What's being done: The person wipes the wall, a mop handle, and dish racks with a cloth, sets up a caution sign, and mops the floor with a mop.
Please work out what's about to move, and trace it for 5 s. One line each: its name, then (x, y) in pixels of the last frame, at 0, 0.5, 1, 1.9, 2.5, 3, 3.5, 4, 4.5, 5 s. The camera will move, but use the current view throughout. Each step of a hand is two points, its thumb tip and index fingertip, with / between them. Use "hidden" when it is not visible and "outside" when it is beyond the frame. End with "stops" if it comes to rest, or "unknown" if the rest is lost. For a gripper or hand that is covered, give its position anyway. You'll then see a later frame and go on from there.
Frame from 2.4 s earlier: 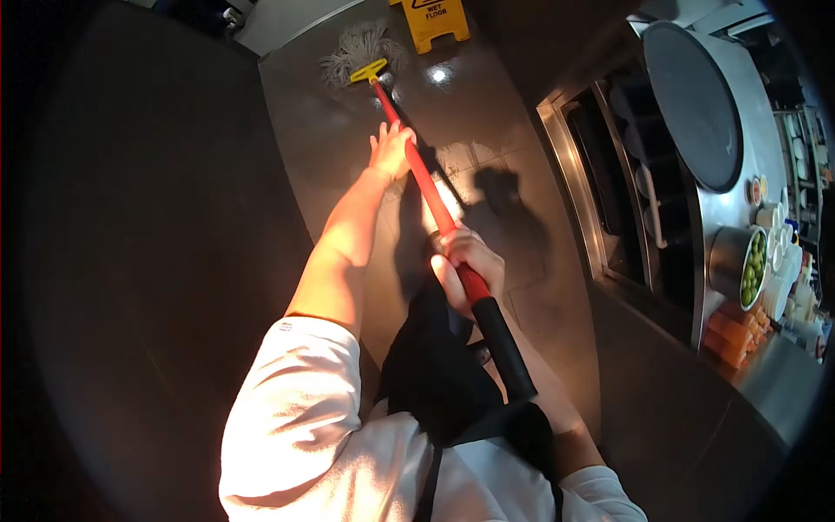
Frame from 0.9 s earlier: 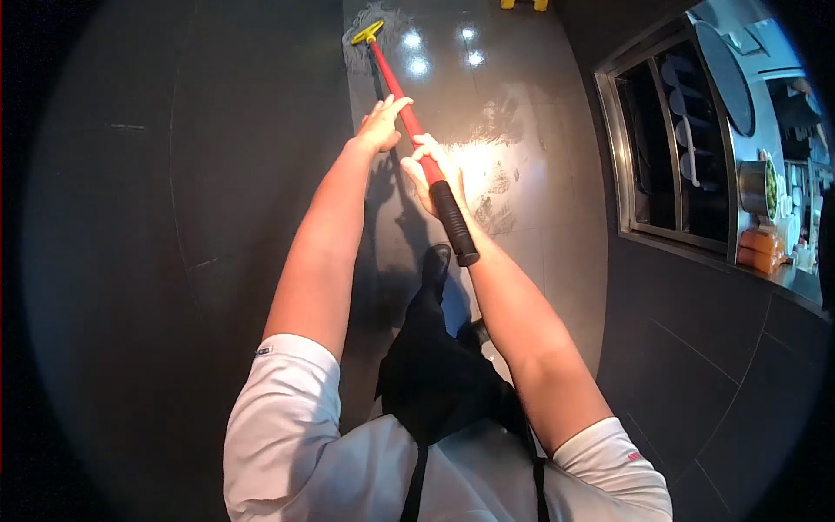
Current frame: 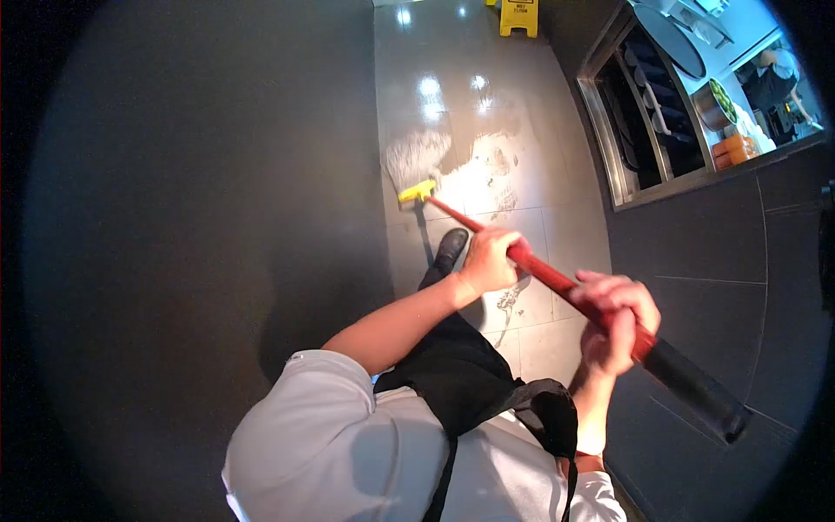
red-handled string mop with yellow clamp: (524, 258) (478, 245) (423, 73) (637, 291) (625, 225) (616, 132) (735, 277) (715, 234) (659, 137) (705, 276)
left hand: (530, 258)/(518, 252) (493, 244)/(474, 241) (425, 99)/(425, 76) (605, 298)/(609, 286) (597, 226)/(594, 217) (582, 135)/(593, 122) (695, 291)/(695, 278) (684, 239)/(681, 233) (629, 137)/(640, 121) (669, 266)/(684, 250)
right hand: (617, 309)/(603, 305) (560, 336)/(557, 329) (421, 88)/(427, 85) (714, 387)/(714, 389) (681, 301)/(686, 305) (644, 165)/(652, 164) (797, 327)/(786, 337) (768, 295)/(768, 296) (677, 158)/(682, 158) (728, 317)/(735, 318)

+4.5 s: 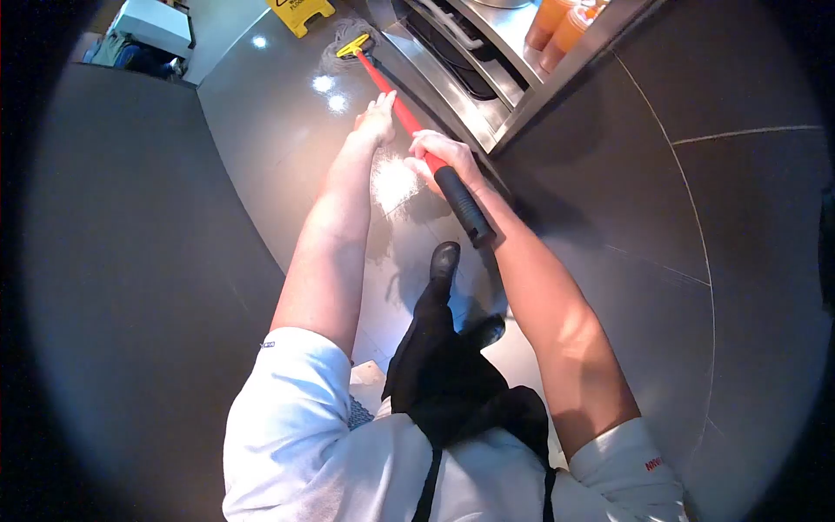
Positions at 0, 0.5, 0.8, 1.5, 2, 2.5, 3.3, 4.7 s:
red-handled string mop with yellow clamp: (404, 117) (548, 308) (644, 445) (600, 444) (429, 349) (540, 474) (523, 476) (503, 514)
left hand: (387, 131)/(396, 91) (516, 274)/(526, 250) (609, 413)/(630, 400) (580, 406)/(588, 400) (415, 315)/(412, 290) (534, 433)/(527, 430) (529, 423)/(519, 415) (513, 465)/(502, 464)
right hand: (412, 161)/(422, 154) (573, 394)/(587, 397) (667, 505)/(671, 502) outside (449, 426)/(459, 426) (559, 520)/(564, 521) outside outside

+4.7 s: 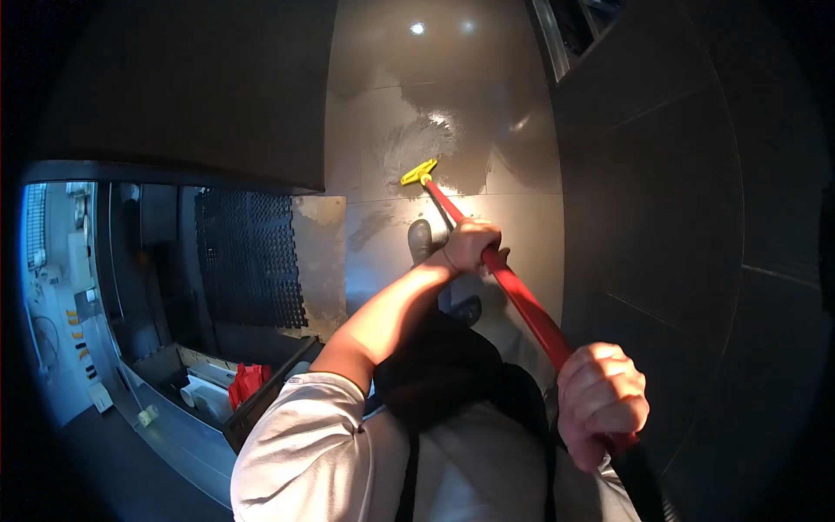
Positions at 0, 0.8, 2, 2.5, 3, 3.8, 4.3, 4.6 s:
red-handled string mop with yellow clamp: (496, 265) (402, 122) (343, 133) (350, 90) (478, 249) (601, 374) (603, 233) (637, 339)
left hand: (505, 255)/(489, 248) (413, 118)/(408, 115) (377, 141)/(366, 138) (364, 93)/(360, 84) (475, 217)/(470, 217) (576, 348)/(571, 338) (572, 207)/(582, 173) (604, 300)/(615, 288)
right hand: (580, 466)/(589, 421) (400, 166)/(407, 165) (328, 177)/(351, 184) (328, 121)/(337, 117) (529, 364)/(533, 373) (618, 501)/(610, 505) (623, 314)/(634, 315) (653, 422)/(657, 428)

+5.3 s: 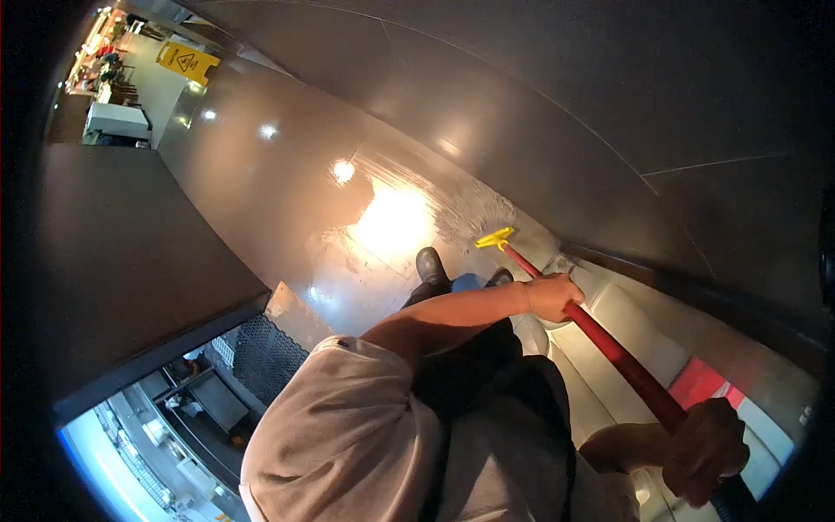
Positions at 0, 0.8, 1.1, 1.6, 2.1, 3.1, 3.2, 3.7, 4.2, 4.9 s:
red-handled string mop with yellow clamp: (579, 317) (318, 185) (345, 231) (521, 393) (397, 316) (397, 403) (429, 421) (360, 407) (335, 376) (445, 465)
left hand: (570, 316)/(566, 307) (330, 180)/(325, 158) (354, 221)/(347, 200) (532, 342)/(515, 341) (413, 279)/(407, 278) (431, 343)/(415, 346) (459, 350)/(445, 361) (373, 348)/(367, 356) (343, 337)/(327, 334) (461, 396)/(450, 401)
right hand: (689, 489)/(697, 477) (311, 235)/(313, 234) (349, 303)/(358, 304) outside/(612, 518) (457, 421)/(473, 415) outside/(467, 493) outside (395, 498)/(408, 487) (344, 445)/(349, 445) outside

